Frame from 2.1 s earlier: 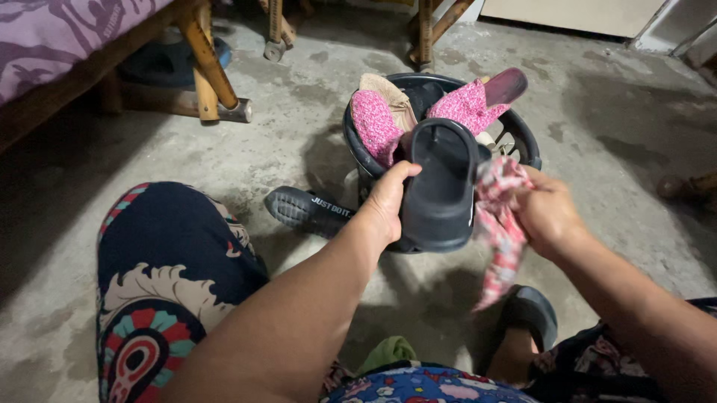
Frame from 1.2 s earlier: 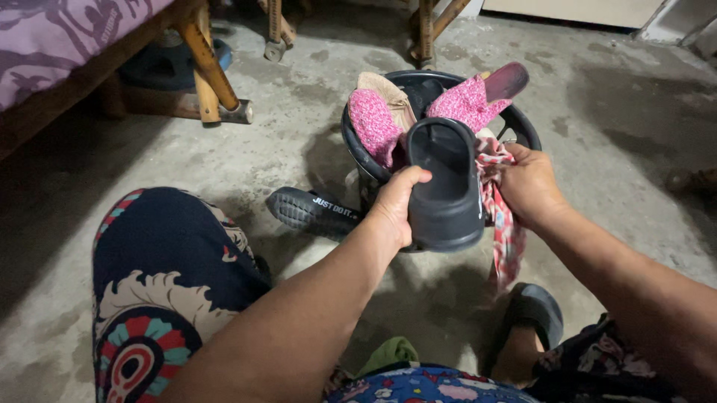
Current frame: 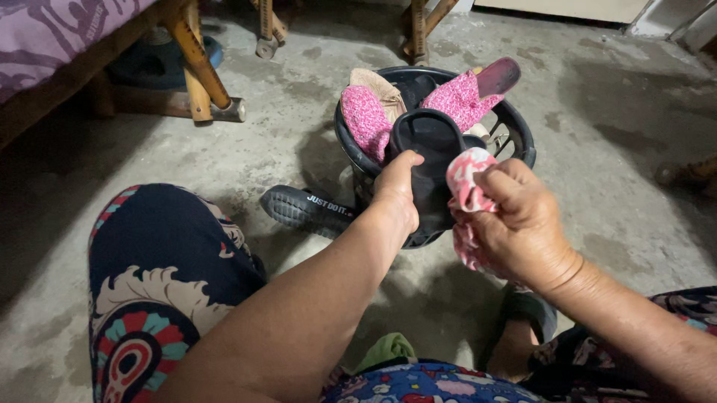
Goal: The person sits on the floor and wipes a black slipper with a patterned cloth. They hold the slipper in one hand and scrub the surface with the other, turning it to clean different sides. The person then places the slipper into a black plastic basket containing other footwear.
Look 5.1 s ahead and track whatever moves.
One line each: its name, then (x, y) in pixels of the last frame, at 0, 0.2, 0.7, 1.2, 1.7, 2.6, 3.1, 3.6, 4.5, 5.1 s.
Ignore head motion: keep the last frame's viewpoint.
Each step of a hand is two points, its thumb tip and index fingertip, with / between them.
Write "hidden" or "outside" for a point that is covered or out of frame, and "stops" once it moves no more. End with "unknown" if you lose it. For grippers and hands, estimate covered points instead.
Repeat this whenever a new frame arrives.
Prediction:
black slide slipper: (429, 170) (430, 157) (436, 160) (433, 168) (433, 182) (438, 189) stops
pink and white patterned cloth: (470, 201) (450, 203) (442, 217) (521, 212) (479, 217) (504, 200) (492, 181) (499, 179) (499, 178) (491, 186)
left hand: (421, 154)/(427, 160) (424, 153)/(429, 164) (426, 161)/(416, 169) (417, 150)/(436, 156) (416, 169)/(434, 181) (425, 181)/(425, 162) (428, 186)/(422, 163) stops
right hand: (465, 209)/(471, 191) (455, 225)/(448, 200) (445, 261)/(429, 221) (521, 184)/(511, 170) (486, 185)/(480, 168) (492, 160)/(489, 160) (468, 146)/(460, 133) (469, 137)/(465, 131) (462, 130)/(467, 124) (480, 137)/(493, 134)

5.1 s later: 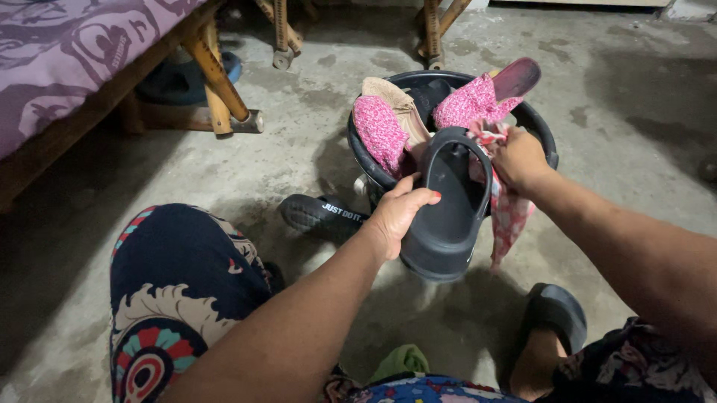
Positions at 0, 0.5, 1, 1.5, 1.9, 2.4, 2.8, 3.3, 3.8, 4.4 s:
black slide slipper: (449, 204) (452, 198) (440, 194) (437, 194) (445, 195) (443, 200) (442, 201) (448, 187) (449, 194) (464, 193)
pink and white patterned cloth: (504, 193) (524, 218) (464, 200) (451, 204) (452, 218) (467, 223) (462, 225) (469, 240) (537, 191) (508, 137)
left hand: (436, 195)/(433, 172) (438, 190)/(428, 169) (431, 183)/(415, 169) (413, 173)/(432, 180) (429, 188)/(431, 175) (439, 190)/(423, 168) (433, 189)/(424, 171) (434, 195)/(420, 170) (446, 211)/(413, 173) (457, 225)/(417, 162)
right hand: (490, 142)/(504, 138) (512, 171)/(509, 168) (457, 179)/(478, 129) (438, 214)/(445, 194) (443, 197)/(445, 195) (429, 178)/(439, 177) (438, 184)/(435, 184) (474, 233)/(447, 223) (552, 156)/(531, 147) (487, 103)/(486, 93)

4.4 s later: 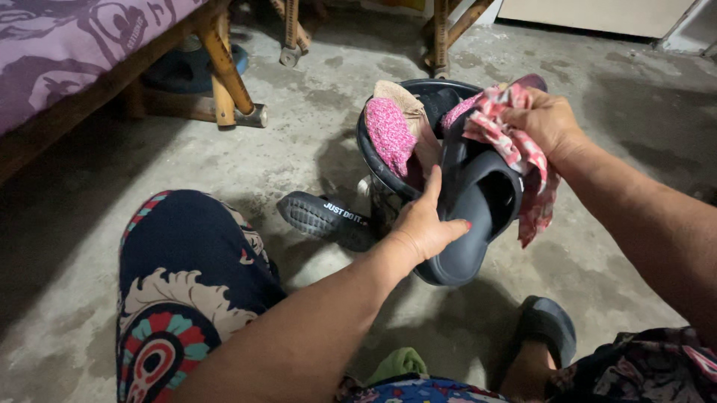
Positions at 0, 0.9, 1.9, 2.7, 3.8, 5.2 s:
black slide slipper: (475, 198) (467, 192) (453, 169) (452, 181) (433, 140) (514, 190)
pink and white patterned cloth: (519, 148) (517, 180) (498, 266) (507, 260) (489, 272) (595, 158)
left hand: (466, 228)/(430, 165) (461, 221)/(425, 165) (447, 172)/(428, 155) (439, 183)/(435, 183) (414, 150)/(412, 161) (488, 185)/(487, 188)
right hand: (502, 113)/(500, 104) (522, 142)/(507, 145) (500, 208)/(494, 218) (523, 211)/(503, 217) (485, 223)/(475, 223) (550, 154)/(549, 150)

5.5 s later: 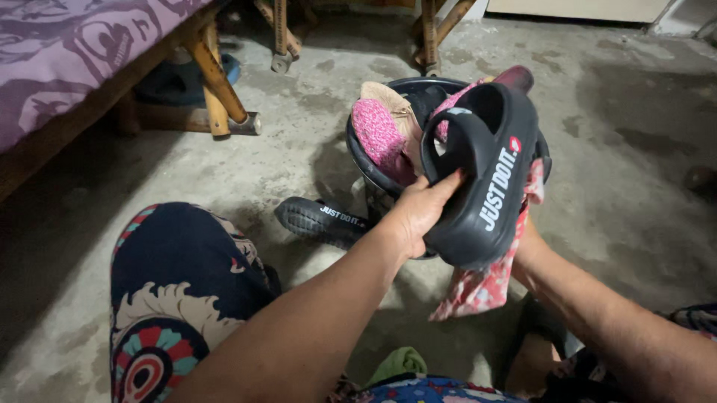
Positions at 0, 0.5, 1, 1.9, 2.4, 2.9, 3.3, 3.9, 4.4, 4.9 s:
black slide slipper: (482, 174) (468, 161) (436, 144) (446, 156) (476, 171) (450, 181) (449, 199) (433, 180) (426, 178) (425, 183)
pink and white patterned cloth: (495, 269) (498, 280) (498, 257) (486, 205) (539, 176) (501, 206) (489, 221) (477, 253) (477, 247) (459, 228)
left hand: (460, 169)/(461, 170) (442, 162)/(442, 166) (425, 147)/(415, 143) (435, 157)/(413, 142) (461, 184)/(448, 164) (441, 187)/(423, 166) (441, 200)/(418, 184) (428, 191)/(402, 180) (418, 178)/(394, 176) (411, 176)/(399, 174)
right hand: (477, 196)/(472, 196) (465, 221)/(459, 224) (481, 210)/(470, 218) (490, 175)/(488, 160) (555, 121)/(557, 116) (498, 161)/(496, 154) (491, 168)/(485, 160) (460, 200)/(462, 197) (440, 193)/(447, 180) (419, 181)/(424, 171)

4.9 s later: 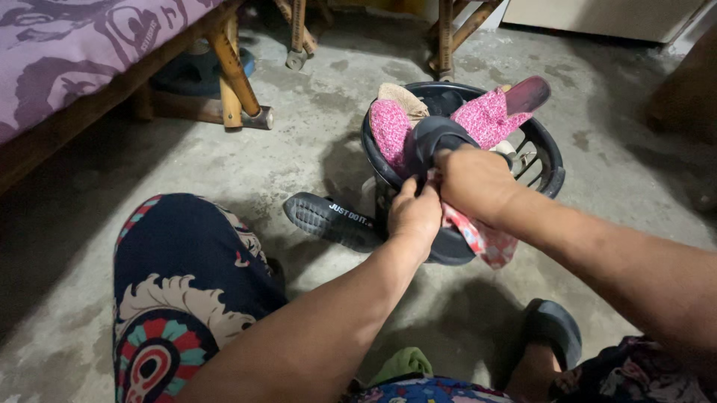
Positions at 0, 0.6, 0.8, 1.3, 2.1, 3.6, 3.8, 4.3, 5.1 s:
black slide slipper: (444, 185) (435, 176) (435, 180) (436, 179) (438, 186) (449, 180) (448, 188) (448, 190) (449, 171)
pink and white patterned cloth: (476, 232) (462, 213) (473, 221) (471, 217) (469, 220) (479, 262) (486, 230) (484, 231) (483, 216)
left hand: (432, 177)/(418, 174) (431, 178)/(417, 175) (434, 175)/(417, 175) (435, 177)/(417, 176) (430, 174)/(419, 174) (427, 177)/(429, 183) (428, 178)/(424, 185) (435, 176)/(440, 181) (428, 165)/(432, 172)
right hand: (439, 182)/(444, 172) (452, 194)/(459, 166) (446, 185)/(450, 164) (446, 186)/(441, 167) (440, 171)/(441, 157) (472, 235)/(456, 212) (488, 211)/(481, 190) (492, 198)/(494, 185) (498, 185)/(500, 165)

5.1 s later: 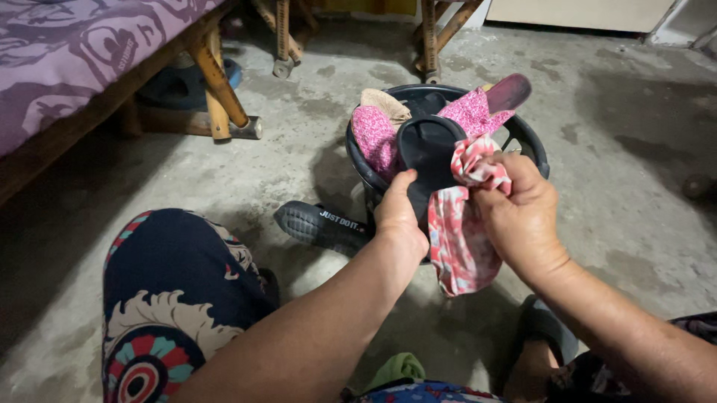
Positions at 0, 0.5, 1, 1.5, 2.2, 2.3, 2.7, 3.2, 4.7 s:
black slide slipper: (432, 174) (432, 151) (439, 173) (458, 181) (445, 181) (440, 177) (431, 162) (438, 170) (436, 183)
pink and white patterned cloth: (465, 218) (431, 211) (483, 218) (501, 208) (479, 245) (475, 245) (484, 215) (470, 216) (475, 139)
left hand: (411, 169)/(416, 176) (422, 149)/(435, 163) (427, 161)/(434, 167) (433, 171)/(441, 174) (418, 170)/(450, 178) (417, 168)/(445, 172) (427, 170)/(422, 154) (433, 178)/(438, 154) (433, 193)/(437, 166)
right hand: (478, 187)/(478, 167) (436, 227)/(435, 216) (497, 178)/(503, 160) (509, 162)/(506, 148) (498, 171)/(489, 170) (488, 185)/(481, 180) (491, 159)/(489, 142) (459, 167)/(461, 154) (471, 80)/(473, 69)

